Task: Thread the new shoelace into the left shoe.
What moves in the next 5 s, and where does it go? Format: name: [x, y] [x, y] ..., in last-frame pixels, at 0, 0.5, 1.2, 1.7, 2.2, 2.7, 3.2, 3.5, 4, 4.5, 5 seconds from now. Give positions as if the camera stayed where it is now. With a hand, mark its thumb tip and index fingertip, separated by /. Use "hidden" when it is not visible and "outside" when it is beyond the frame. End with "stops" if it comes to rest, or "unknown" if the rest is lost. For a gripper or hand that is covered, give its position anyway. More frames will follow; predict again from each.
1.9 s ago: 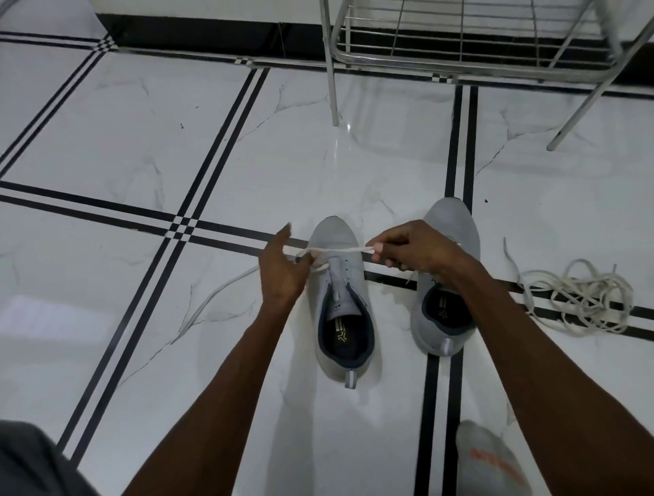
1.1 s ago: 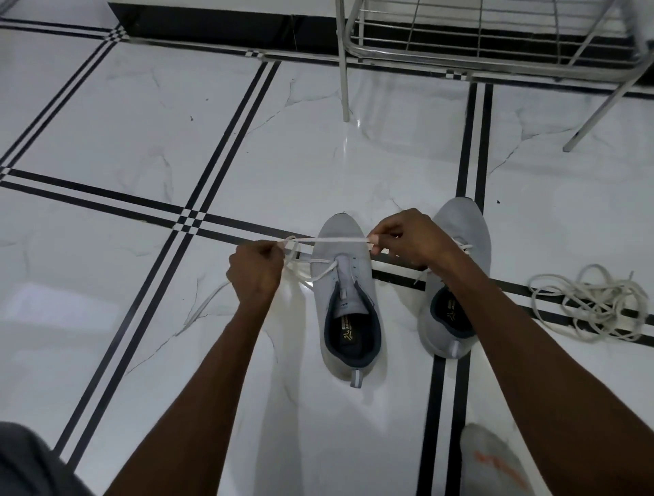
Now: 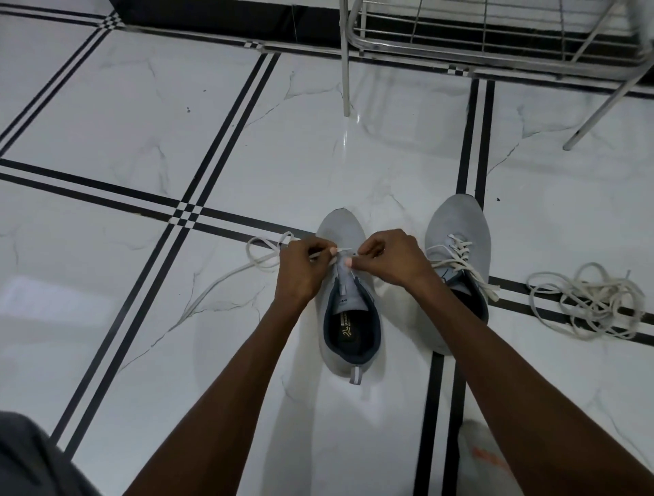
white shoelace: [317, 252] [288, 254] [286, 257] [286, 255] [288, 254] [304, 253] [305, 253] [320, 254] [321, 254] stops
left hand: [330, 248]/[333, 247] [343, 256]/[345, 256] [344, 258]/[343, 259] [346, 259]/[349, 260] [350, 252]/[349, 262] [348, 258]/[354, 266] [347, 259]/[352, 268] [343, 261]/[349, 273] [339, 264]/[345, 272] stops
right hand: [346, 260]/[361, 255] [351, 260]/[359, 269] [359, 261]/[354, 256] [359, 257]/[356, 259] [362, 255]/[357, 256] [363, 253]/[361, 244] [367, 250]/[364, 239] [414, 247]/[407, 249] [405, 247]/[401, 243] [384, 250]/[377, 236] [378, 254]/[376, 239]

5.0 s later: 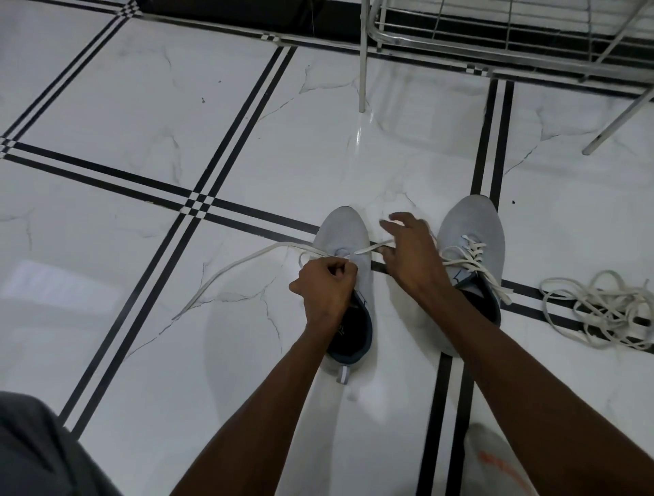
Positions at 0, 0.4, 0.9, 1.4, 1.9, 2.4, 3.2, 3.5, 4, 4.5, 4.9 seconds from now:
grey sneaker: [345, 292] [347, 293] [344, 294] [337, 291] [341, 290] [344, 289] [357, 278] stops
white shoelace: [335, 254] [337, 253] [334, 259] [338, 265] [340, 263] [340, 249] [356, 176] [372, 100] [370, 24] outside outside
left hand: [345, 261]/[354, 269] [349, 259]/[355, 272] [322, 254]/[317, 245] [303, 258]/[300, 251] [312, 247]/[310, 254] [298, 247]/[300, 252] [333, 123]/[328, 163] outside/[320, 18] outside outside outside
right hand: [389, 252]/[388, 237] [387, 251]/[385, 259] [364, 254]/[367, 257] [370, 248]/[368, 247] [374, 243]/[379, 247] [371, 244]/[375, 250] [355, 109]/[350, 144] outside outside outside outside

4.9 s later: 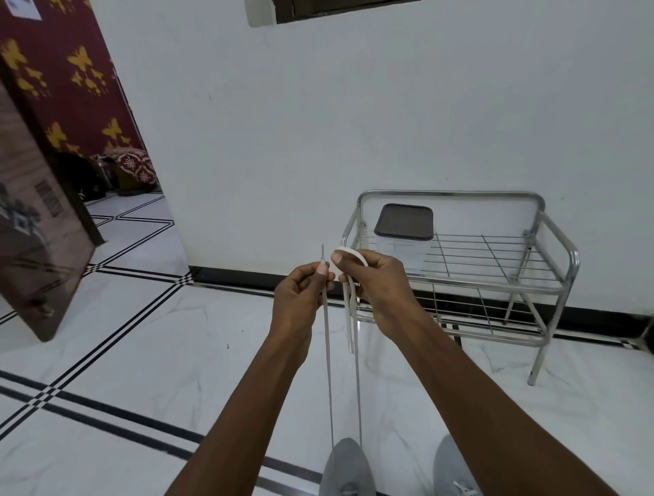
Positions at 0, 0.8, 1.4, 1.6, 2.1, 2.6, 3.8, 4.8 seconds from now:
grey sneaker: [347, 475] [347, 475] [347, 475] [347, 475] outside outside outside outside
white shoelace: [328, 343] [357, 450] [350, 491] [346, 492] [351, 489] [353, 493] outside [359, 385]
left hand: [324, 267]/[327, 268] [330, 398]/[331, 401] [278, 461]/[266, 468] [309, 471]/[304, 490] [331, 485]/outside [341, 487]/outside [325, 466]/[334, 474] [323, 331]/[337, 336]
right hand: [335, 253]/[336, 254] [353, 412]/[356, 411] [372, 467]/[372, 465] [359, 468]/[366, 478] [364, 477]/[366, 487] [363, 477]/[366, 489] [361, 480]/outside [354, 325]/[347, 324]

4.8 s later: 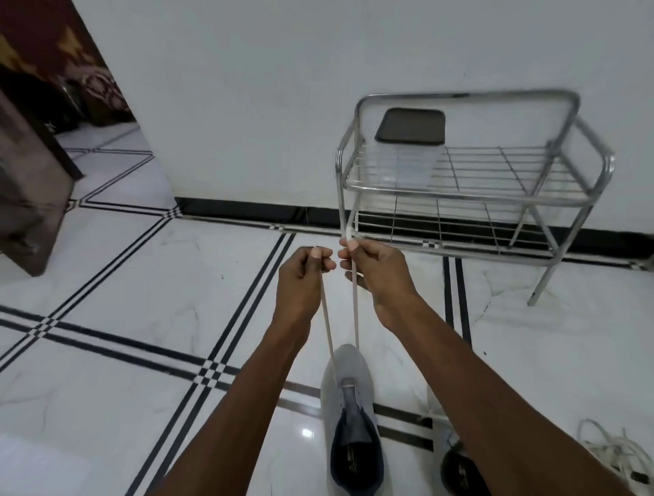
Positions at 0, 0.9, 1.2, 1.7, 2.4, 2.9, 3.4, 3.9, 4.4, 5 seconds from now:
grey sneaker: [353, 425] [353, 425] [353, 425] [353, 425] [353, 422] [358, 436] [358, 440] stops
white shoelace: [355, 305] [324, 220] [329, 248] [351, 384] [351, 382] [352, 395] stops
left hand: [314, 249]/[330, 255] [315, 107]/[326, 108] [316, 124]/[327, 121] [320, 338]/[327, 337] [340, 375]/[329, 381] [323, 389]/[326, 397] [302, 421]/[311, 410] [336, 386]/[337, 394] [340, 398]/[334, 407] [335, 392]/[330, 405]
right hand: [350, 242]/[342, 241] [334, 103]/[334, 107] [335, 128]/[331, 133] [355, 340]/[355, 344] [363, 380]/[364, 381] [368, 386]/[370, 389] [370, 383]/[371, 387] [370, 378]/[370, 381] [360, 386]/[368, 385] [364, 386]/[366, 393]

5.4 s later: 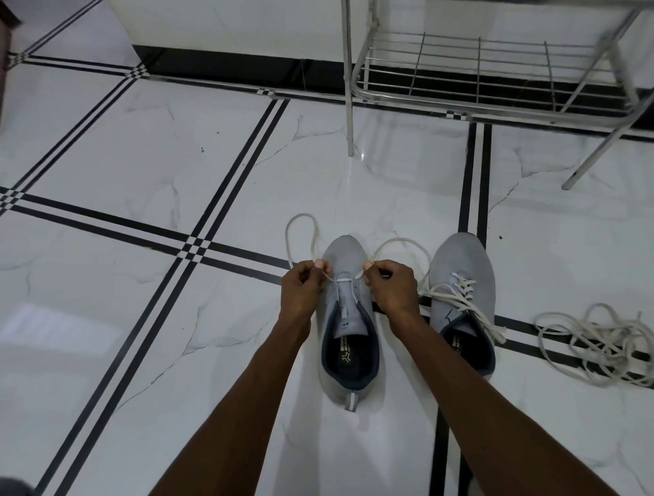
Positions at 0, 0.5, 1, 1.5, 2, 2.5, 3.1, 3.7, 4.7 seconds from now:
white shoelace: [344, 279] [323, 219] [308, 47] outside [292, 104] [343, 276] [331, 285] [330, 283] [326, 296]
left hand: [320, 261]/[328, 268] [312, 135]/[328, 142] outside outside outside [320, 263]/[306, 257] [327, 293]/[331, 289] [331, 291]/[335, 288] [269, 310]/[267, 313]
right hand: [368, 261]/[364, 272] [352, 121]/[354, 123] outside outside outside [356, 267]/[354, 268] [343, 292]/[343, 294] [342, 290]/[344, 291] [345, 302]/[341, 299]

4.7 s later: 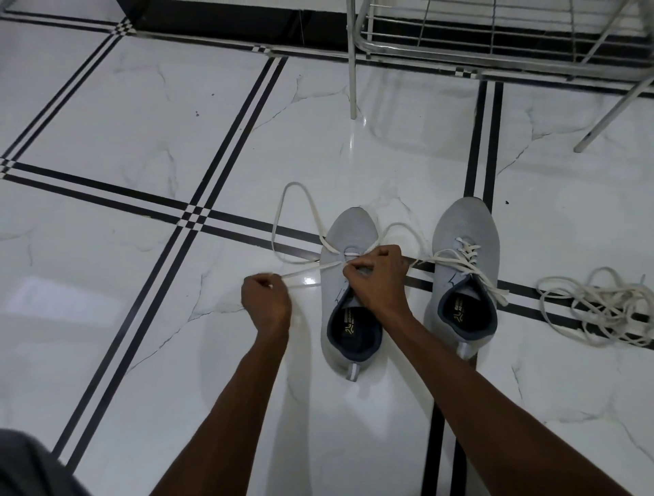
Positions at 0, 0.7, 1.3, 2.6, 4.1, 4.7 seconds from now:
white shoelace: [329, 263] [339, 256] [329, 263] [342, 236] [337, 240] [322, 266]
left hand: [273, 277]/[270, 279] [341, 265]/[341, 262] [282, 269]/[288, 264] [330, 236]/[336, 244] [330, 243]/[333, 248] [314, 227]/[319, 228]
right hand: [348, 267]/[344, 265] [349, 265]/[349, 265] [349, 272]/[348, 272] [356, 202]/[346, 210] [351, 211]/[344, 213] [325, 248]/[326, 245]

